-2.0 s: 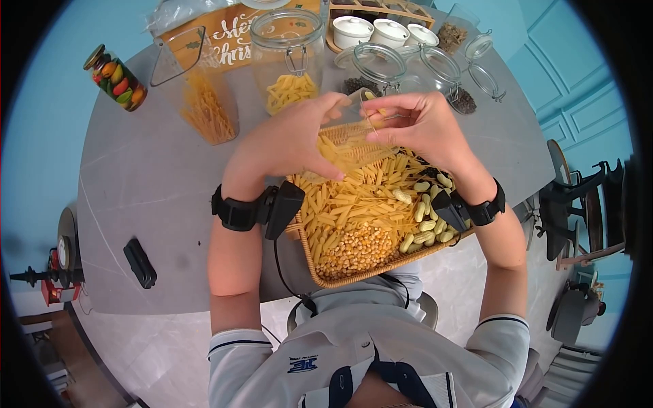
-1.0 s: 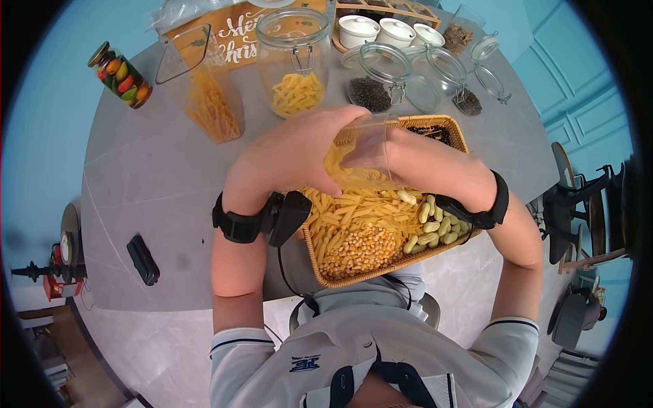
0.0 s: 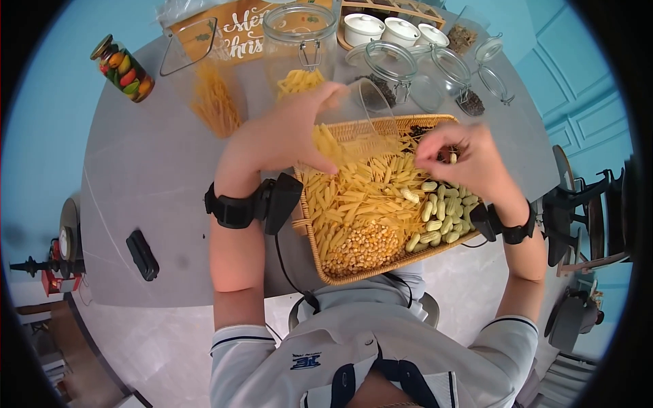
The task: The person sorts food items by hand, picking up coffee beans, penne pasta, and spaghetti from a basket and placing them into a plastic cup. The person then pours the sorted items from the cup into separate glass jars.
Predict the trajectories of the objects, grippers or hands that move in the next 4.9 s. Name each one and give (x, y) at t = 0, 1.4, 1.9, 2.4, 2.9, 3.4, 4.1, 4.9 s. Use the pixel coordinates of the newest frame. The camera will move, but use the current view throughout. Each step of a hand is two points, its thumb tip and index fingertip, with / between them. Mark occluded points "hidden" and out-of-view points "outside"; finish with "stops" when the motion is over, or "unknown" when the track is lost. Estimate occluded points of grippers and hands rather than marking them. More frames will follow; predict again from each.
clear plastic cup: (349, 125) (343, 119) (342, 123) (343, 123) (339, 122) (333, 118) (328, 116) (336, 119)
small bunch of penne: hidden hidden hidden hidden hidden hidden (351, 149) (419, 116)
left hand: (334, 174)/(338, 87) (329, 168)/(330, 84) (334, 173)/(339, 88) (328, 170)/(335, 85) (324, 167)/(330, 84) (318, 164)/(318, 78) (314, 162)/(315, 77) (321, 166)/(322, 83)
right hand: (422, 167)/(420, 157) (380, 163)/(374, 153) (392, 111)/(385, 98) (361, 166)/(359, 155) (382, 164)/(375, 152) (412, 166)/(405, 152) (355, 155)/(345, 140) (426, 113)/(409, 111)

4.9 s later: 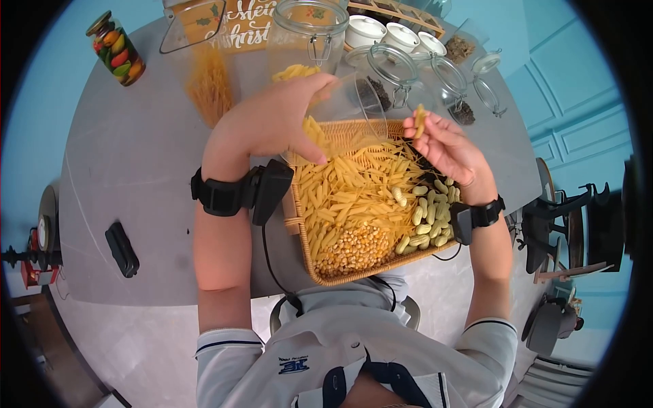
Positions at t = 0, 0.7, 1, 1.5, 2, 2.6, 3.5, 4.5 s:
left hand: (321, 163)/(328, 79) (331, 168)/(342, 85) (326, 166)/(335, 82) (324, 166)/(336, 83) (328, 170)/(341, 89) (326, 167)/(344, 90) (325, 169)/(343, 91) (322, 169)/(339, 87)
right hand: (427, 119)/(409, 115) (406, 114)/(392, 102) (374, 154)/(367, 135) (379, 152)/(374, 144) (380, 117)/(372, 109) (392, 159)/(387, 142) (377, 159)/(368, 149) (373, 158)/(356, 142)

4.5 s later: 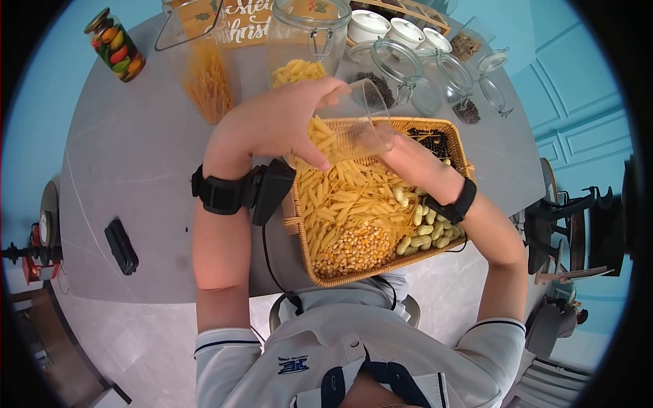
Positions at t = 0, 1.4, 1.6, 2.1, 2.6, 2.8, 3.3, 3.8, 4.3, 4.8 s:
clear plastic cup: (344, 123) (275, 123) (263, 129) (260, 143) (260, 143) stops
small bunch of penne: hidden hidden hidden (341, 161) (345, 164) (349, 153) (364, 153) (375, 126) hidden hidden
left hand: (322, 168)/(341, 83) (286, 174)/(251, 83) (269, 177)/(237, 96) (270, 185)/(232, 115) (270, 182)/(234, 114) (272, 180)/(235, 114) stops
right hand: (376, 156)/(358, 140) (316, 112)/(301, 96) (358, 155)/(358, 141) (344, 174)/(345, 154) (351, 172)/(349, 159) (357, 166)/(354, 158) (368, 159)/(363, 147) (368, 126)/(363, 116) (327, 122)/(321, 105) (327, 165)/(310, 153)

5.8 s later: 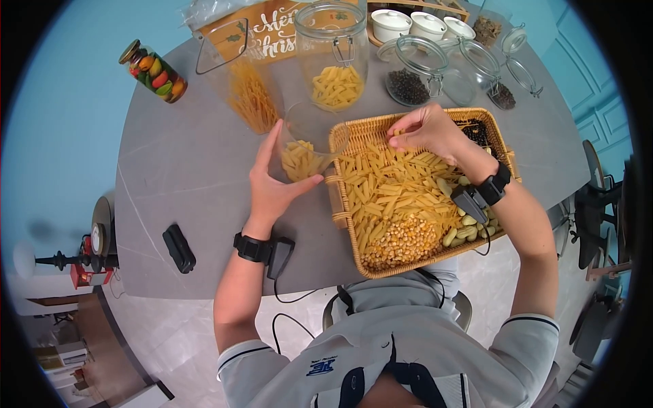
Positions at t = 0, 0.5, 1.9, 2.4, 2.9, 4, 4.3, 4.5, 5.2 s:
small bunch of penne: hidden hidden (371, 139) (344, 111) hidden hidden hidden hidden hidden
small bunch of penne: hidden hidden hidden hidden hidden (403, 153) (409, 145) (414, 143) (335, 108)
right hand: (391, 141)/(391, 136) (329, 128)/(328, 118) (382, 140)/(370, 130) (346, 111)/(341, 100) (389, 147)/(397, 134) (410, 150)/(402, 143) (411, 140)/(405, 134) (415, 134)/(411, 130) (332, 100)/(335, 96)

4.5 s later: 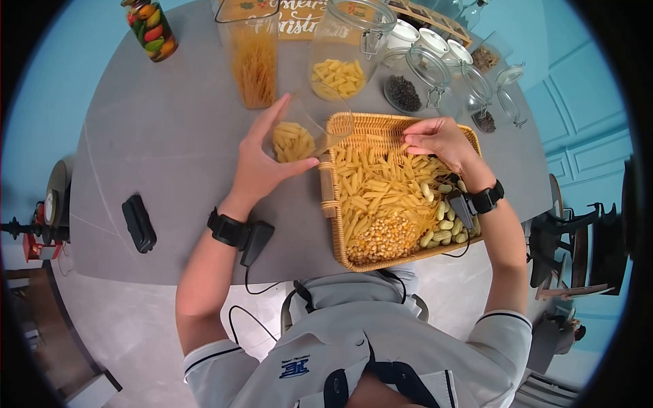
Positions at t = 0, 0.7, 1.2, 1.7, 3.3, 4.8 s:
small bunch of penne: (405, 146) (354, 94) hidden hidden hidden hidden
small bunch of penne: hidden hidden hidden (345, 169) (425, 149) hidden
right hand: (409, 138)/(405, 133) (354, 85)/(354, 83) (339, 180)/(335, 149) (352, 173)/(342, 161) (431, 148)/(421, 146) (330, 113)/(320, 98)

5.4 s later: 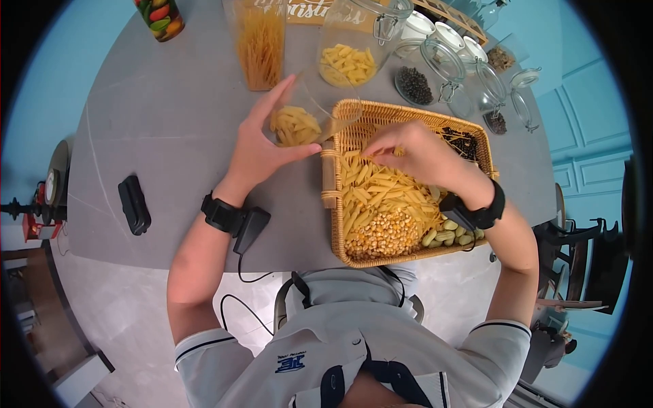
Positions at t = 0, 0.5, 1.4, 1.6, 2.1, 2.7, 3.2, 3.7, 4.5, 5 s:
small bunch of penne: hidden hidden (384, 134) (393, 104) hidden hidden hidden hidden hidden hidden
small bunch of penne: hidden hidden hidden hidden hidden hidden (347, 190) (351, 192) (372, 146) (373, 93)
right hand: (379, 164)/(368, 151) (355, 185)/(346, 167) (377, 130)/(371, 125) (396, 95)/(385, 87) (358, 78)/(344, 73) (349, 204)/(346, 161) (351, 201)/(351, 184) (359, 200)/(351, 187) (372, 158)/(369, 147) (365, 79)/(356, 73)

